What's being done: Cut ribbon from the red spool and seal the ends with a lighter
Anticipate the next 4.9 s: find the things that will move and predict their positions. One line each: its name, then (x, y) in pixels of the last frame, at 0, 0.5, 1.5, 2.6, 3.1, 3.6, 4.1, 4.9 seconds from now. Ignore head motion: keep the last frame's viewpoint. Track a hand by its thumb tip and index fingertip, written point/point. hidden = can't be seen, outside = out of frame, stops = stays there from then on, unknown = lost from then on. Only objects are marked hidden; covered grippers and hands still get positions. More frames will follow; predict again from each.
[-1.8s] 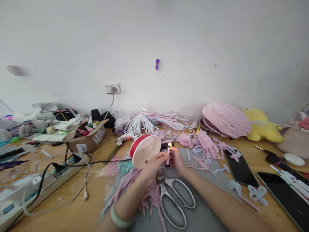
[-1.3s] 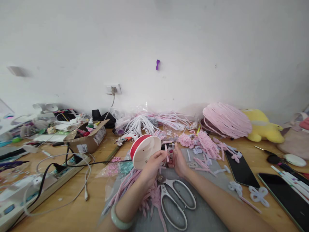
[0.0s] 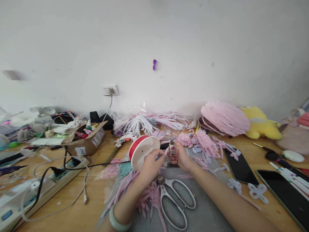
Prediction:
red patterned lighter: (172, 151) (170, 157) (168, 157) (168, 157) (171, 148) (165, 163) (171, 150) (170, 157)
short pink ribbon piece: (166, 152) (166, 155) (165, 155) (164, 155) (162, 156) hidden hidden hidden
short pink ribbon piece: hidden hidden hidden hidden hidden hidden (159, 156) (166, 153)
left hand: (166, 156)/(166, 158) (169, 155)/(168, 160) (167, 154)/(166, 157) (167, 153)/(166, 157) (160, 158)/(158, 163) (138, 184)/(142, 188) (161, 155)/(164, 156) (168, 154)/(167, 162)
right hand: (172, 142)/(169, 153) (169, 144)/(167, 156) (167, 147)/(165, 154) (168, 144)/(165, 155) (164, 149)/(167, 154) (162, 169)/(162, 166) (161, 155)/(167, 154) (170, 146)/(167, 157)

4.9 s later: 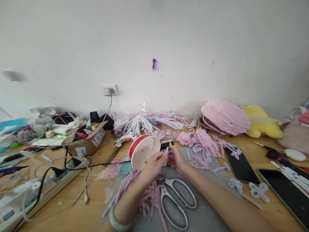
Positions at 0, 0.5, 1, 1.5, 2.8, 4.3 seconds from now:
short pink ribbon piece: (167, 153) (167, 153) (166, 151) (166, 152) (160, 159) (167, 159)
left hand: (168, 154)/(167, 162) (168, 153)/(167, 162) (168, 153)/(167, 161) (167, 153)/(165, 161) (161, 147)/(163, 148) (170, 154)/(168, 161)
right hand: (170, 145)/(167, 157) (171, 146)/(168, 157) (169, 147)/(168, 158) (169, 148)/(168, 157) (161, 153)/(161, 159) (171, 142)/(168, 155)

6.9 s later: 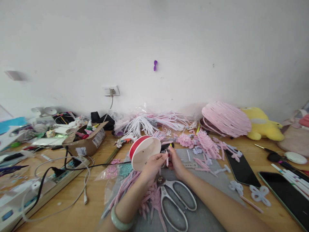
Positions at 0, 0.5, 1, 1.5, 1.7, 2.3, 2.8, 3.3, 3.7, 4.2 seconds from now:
red patterned lighter: (169, 159) (170, 159) (170, 160) (170, 160) (170, 160) (170, 159) (169, 156) (170, 155) (172, 150) (171, 158)
left hand: (169, 154)/(168, 162) (169, 153)/(168, 162) (169, 153)/(169, 162) (169, 153)/(169, 162) (169, 153)/(168, 163) (169, 153)/(168, 163) (143, 187)/(140, 191) (153, 174)/(153, 174) (164, 154)/(166, 157) (168, 154)/(166, 161)
right hand: (169, 146)/(166, 158) (170, 147)/(168, 156) (169, 148)/(167, 157) (168, 149)/(167, 158) (168, 149)/(167, 157) (170, 145)/(166, 157) (165, 158)/(166, 160) (163, 158)/(163, 160) (164, 151)/(165, 153) (169, 144)/(167, 157)

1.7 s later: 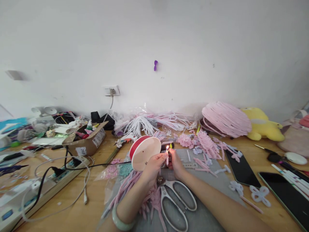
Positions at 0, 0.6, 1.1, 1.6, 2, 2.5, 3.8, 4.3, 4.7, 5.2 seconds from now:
red patterned lighter: (170, 160) (170, 159) (169, 156) (170, 156) (172, 150) (171, 158) stops
short pink ribbon piece: hidden hidden hidden hidden (162, 155) (167, 156) (169, 158) stops
left hand: (169, 153)/(168, 163) (169, 154)/(168, 163) (143, 187)/(140, 191) (153, 174)/(153, 174) (164, 154)/(166, 157) (168, 154)/(167, 162) (169, 156)/(169, 163) stops
right hand: (169, 149)/(167, 157) (171, 145)/(166, 157) (165, 158)/(166, 160) (163, 158)/(163, 160) (165, 151)/(165, 153) (169, 144)/(167, 157) (170, 147)/(169, 158) stops

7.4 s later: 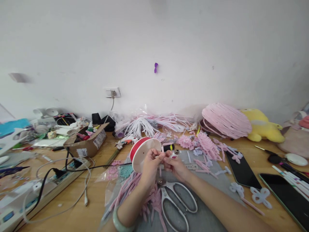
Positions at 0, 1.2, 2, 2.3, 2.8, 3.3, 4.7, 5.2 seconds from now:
red patterned lighter: (174, 155) (173, 154) (172, 160) (172, 160) (171, 160) (172, 161) (172, 153) (165, 168)
short pink ribbon piece: (161, 162) (168, 156) (169, 158) (169, 159) (168, 158) (168, 159) hidden hidden
left hand: (165, 154)/(156, 156) (170, 157)/(169, 160) (172, 157)/(171, 163) (172, 157)/(172, 162) (170, 156)/(170, 162) (169, 156)/(170, 162) (155, 180)/(154, 184) (143, 184)/(147, 186)
right hand: (165, 158)/(168, 159) (174, 143)/(170, 156) (171, 148)/(170, 157) unknown

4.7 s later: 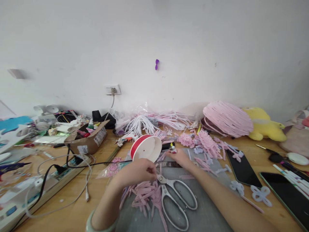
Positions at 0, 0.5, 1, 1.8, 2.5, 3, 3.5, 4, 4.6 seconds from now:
red patterned lighter: (172, 151) (165, 165) (175, 147) (175, 146) (171, 151) (172, 155) stops
short pink ribbon piece: hidden hidden (163, 146) (163, 146) (160, 146) (168, 151) (169, 152) stops
left hand: (156, 177)/(155, 181) (143, 181)/(147, 183) (164, 153)/(166, 150) (164, 151)/(164, 149) (163, 149)/(162, 152) (171, 153)/(169, 159) (172, 154)/(170, 160) (172, 156)/(169, 161) (172, 157)/(169, 161)
right hand: (165, 154)/(166, 156) (165, 168)/(162, 169) (166, 150)/(168, 153) (166, 149)/(167, 152) (171, 142)/(166, 152) (171, 145)/(168, 159) stops

